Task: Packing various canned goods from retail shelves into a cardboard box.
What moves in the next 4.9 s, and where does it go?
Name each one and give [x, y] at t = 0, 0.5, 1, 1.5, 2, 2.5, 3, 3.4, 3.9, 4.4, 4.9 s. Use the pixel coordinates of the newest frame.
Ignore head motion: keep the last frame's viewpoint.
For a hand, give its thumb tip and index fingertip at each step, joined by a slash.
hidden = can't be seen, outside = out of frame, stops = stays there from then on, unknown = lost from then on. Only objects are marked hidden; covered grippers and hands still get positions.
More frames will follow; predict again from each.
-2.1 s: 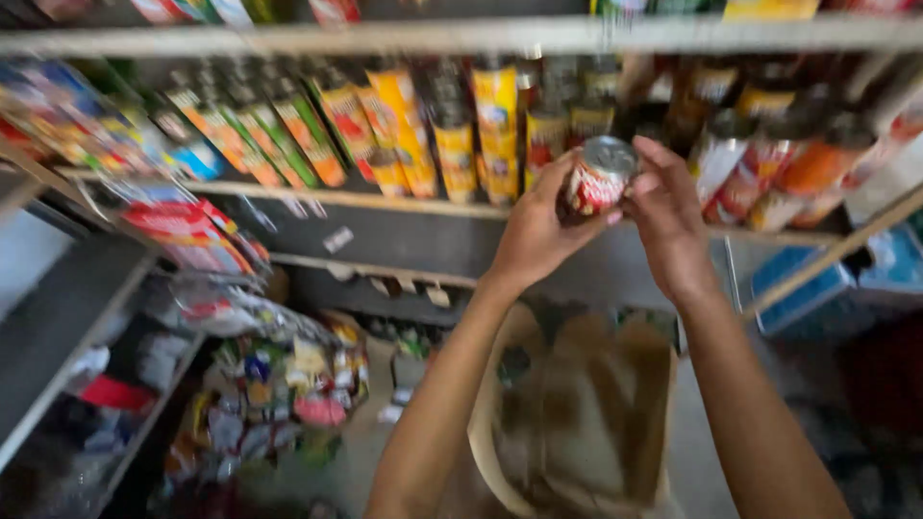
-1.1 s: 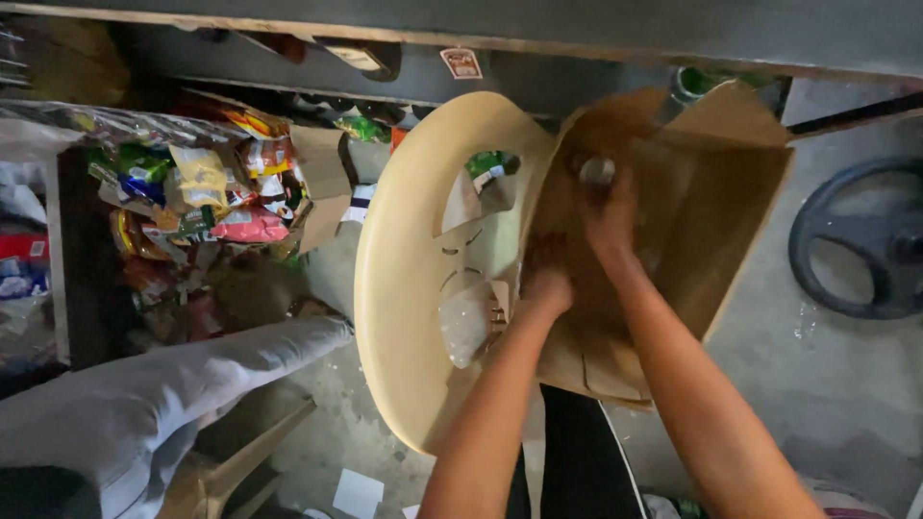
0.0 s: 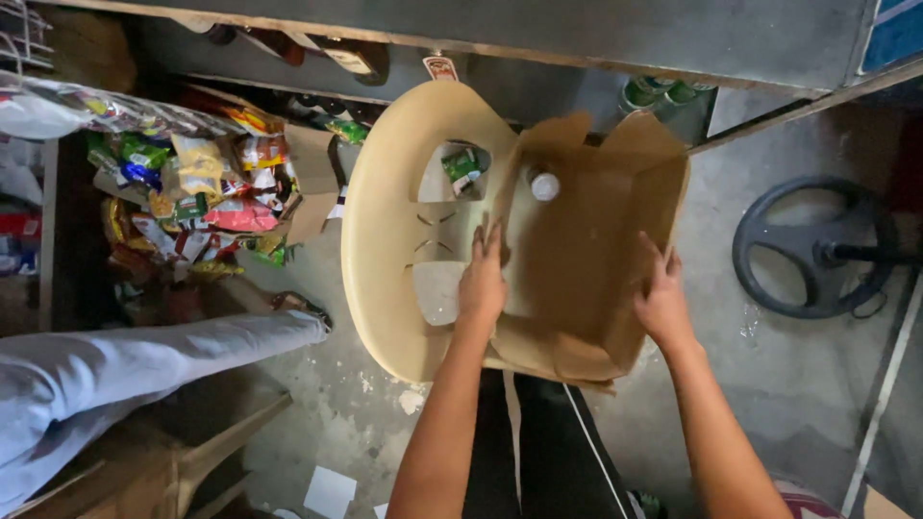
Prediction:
green Young's Town sardine can: hidden hidden hidden hidden hidden hidden hidden hidden [596, 239] [550, 243] [523, 222]
open cardboard box: [584, 248] [591, 267] stops
left hand: [495, 279]/[492, 225] [552, 217]/[534, 195] [540, 205]/[525, 183] [554, 219]/[567, 179] unknown
right hand: [639, 282]/[650, 231] [588, 215]/[593, 185] [554, 215]/[546, 196] [570, 225]/[574, 180] unknown

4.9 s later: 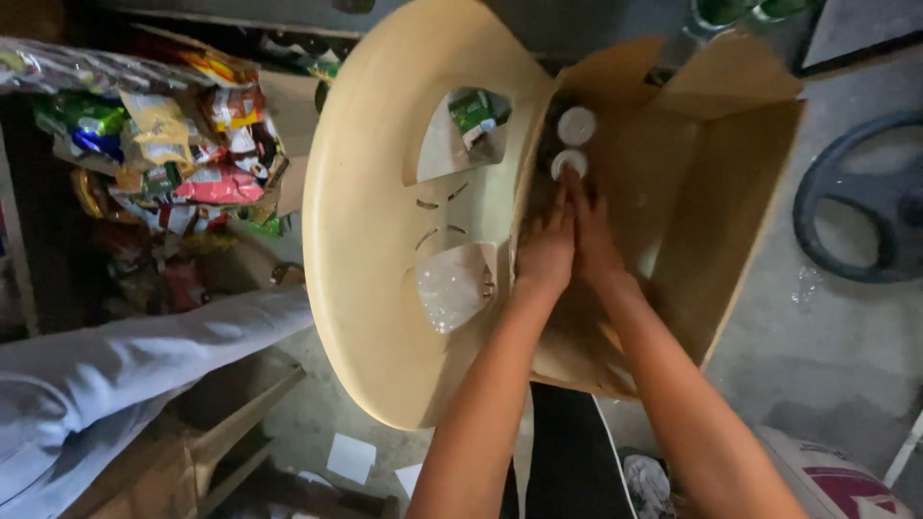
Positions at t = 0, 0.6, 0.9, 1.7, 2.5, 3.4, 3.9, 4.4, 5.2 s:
left hand: [562, 238]/[565, 200] [648, 216]/[685, 99] unknown
right hand: [561, 222]/[572, 172] [662, 232]/[726, 91] unknown

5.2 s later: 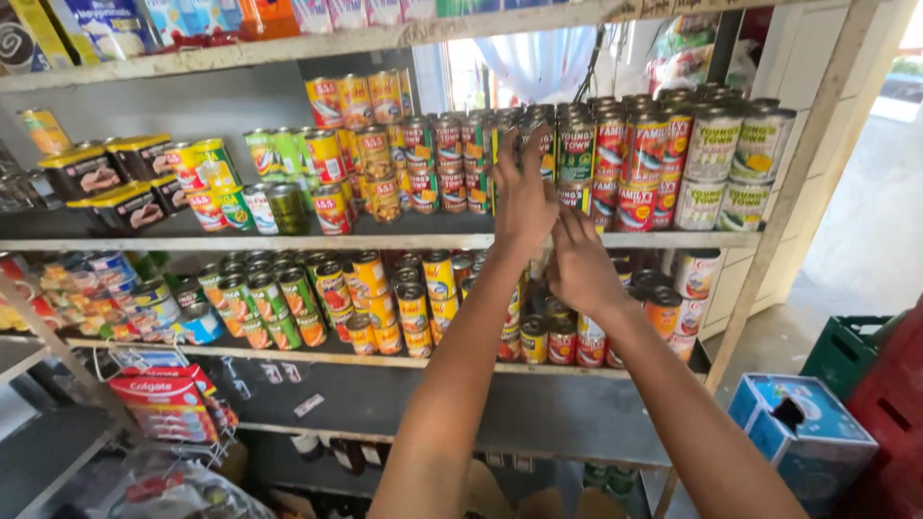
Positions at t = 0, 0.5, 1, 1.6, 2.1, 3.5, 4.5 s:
green Young's Town sardine can: [538, 147] [537, 153] [567, 295] outside outside outside outside
green Young's Town sardine can: [575, 150] [575, 150] [575, 150] [575, 150] [575, 150] [575, 150] [556, 238]
left hand: [546, 187]/[542, 127] [551, 171]/[530, 140] [582, 324]/[551, 265] outside outside [546, 313]/[545, 279] [533, 272]/[518, 239]
right hand: [555, 263]/[554, 212] [567, 263]/[556, 213] [579, 323]/[604, 267] outside outside [561, 320]/[559, 291] [562, 259]/[578, 246]

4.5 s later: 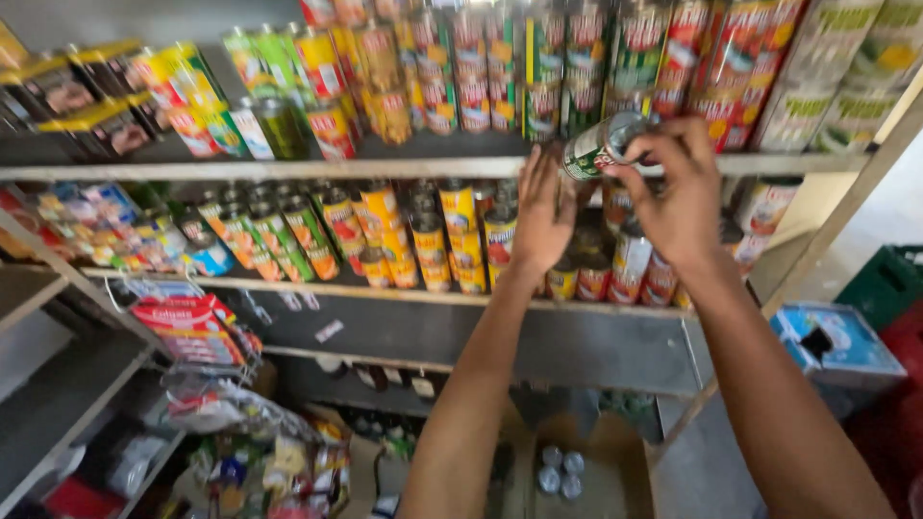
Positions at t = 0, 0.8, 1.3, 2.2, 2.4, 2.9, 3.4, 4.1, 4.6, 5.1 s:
green Young's Town sardine can: [603, 147] [629, 479] [619, 459] [607, 472] stops
green Young's Town sardine can: [639, 43] [639, 43] [639, 43] [639, 43] [639, 43] [639, 43] [633, 69] [627, 437] [628, 510] [632, 459]
left hand: [569, 191]/[553, 151] [599, 465]/[595, 463] [584, 490]/[588, 454] [588, 377]/[582, 333] [593, 272]/[589, 227] [638, 151]/[598, 98] [626, 163]/[583, 111] [623, 469]/[615, 421] [601, 490]/[614, 460] [591, 475]/[606, 442]
right hand: [610, 173]/[633, 157] [615, 462]/[628, 443] [603, 458]/[618, 433] [601, 376]/[597, 336] [612, 281]/[609, 237] [640, 76]/[646, 13] [628, 106]/[652, 76] [625, 454]/[633, 424] [633, 498]/[635, 498] [626, 467]/[622, 459]

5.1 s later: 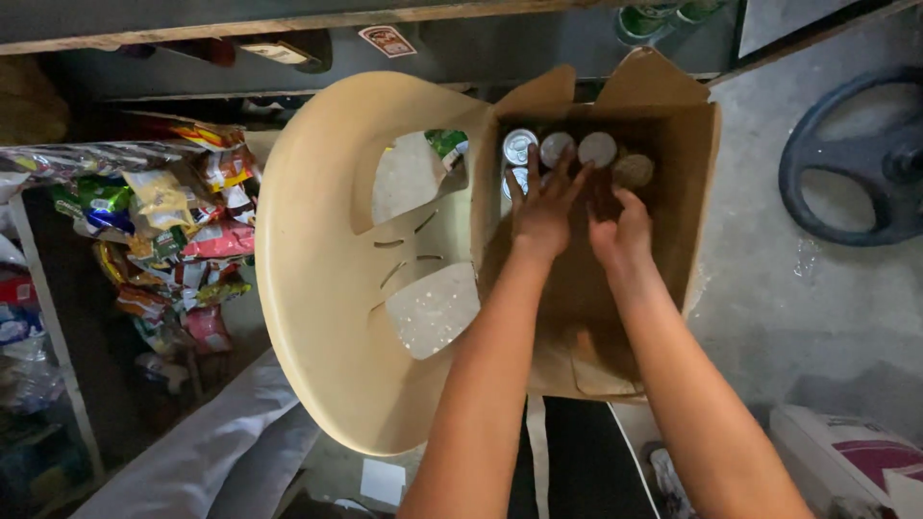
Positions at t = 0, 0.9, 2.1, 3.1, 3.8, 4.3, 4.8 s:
green Young's Town sardine can: [630, 174] [636, 153] [619, 194] stops
green Young's Town sardine can: hidden hidden hidden hidden hidden [604, 262] [587, 203]
right hand: [617, 187]/[612, 174] [592, 239]/[624, 165] unknown

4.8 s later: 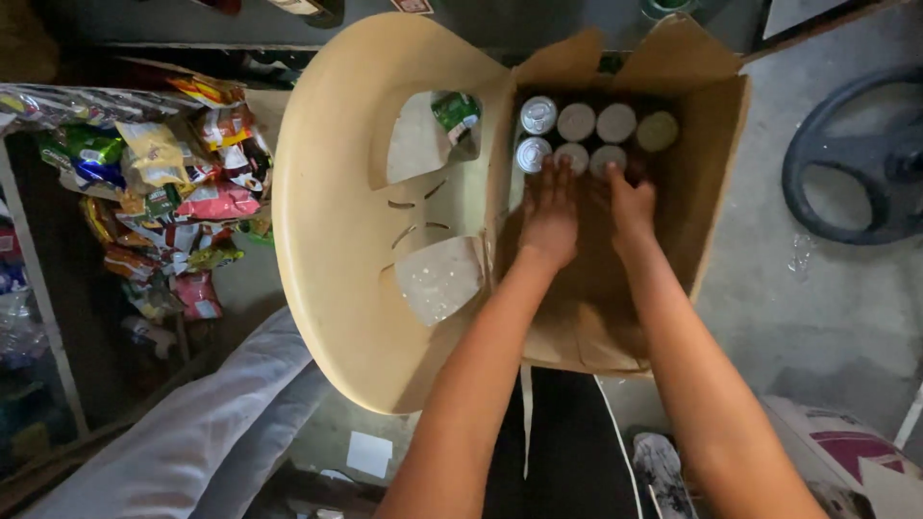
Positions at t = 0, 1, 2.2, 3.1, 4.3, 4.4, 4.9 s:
green Young's Town sardine can: hidden hidden hidden hidden [617, 209] [617, 198] [629, 165]
right hand: [610, 163]/[616, 165] outside unknown

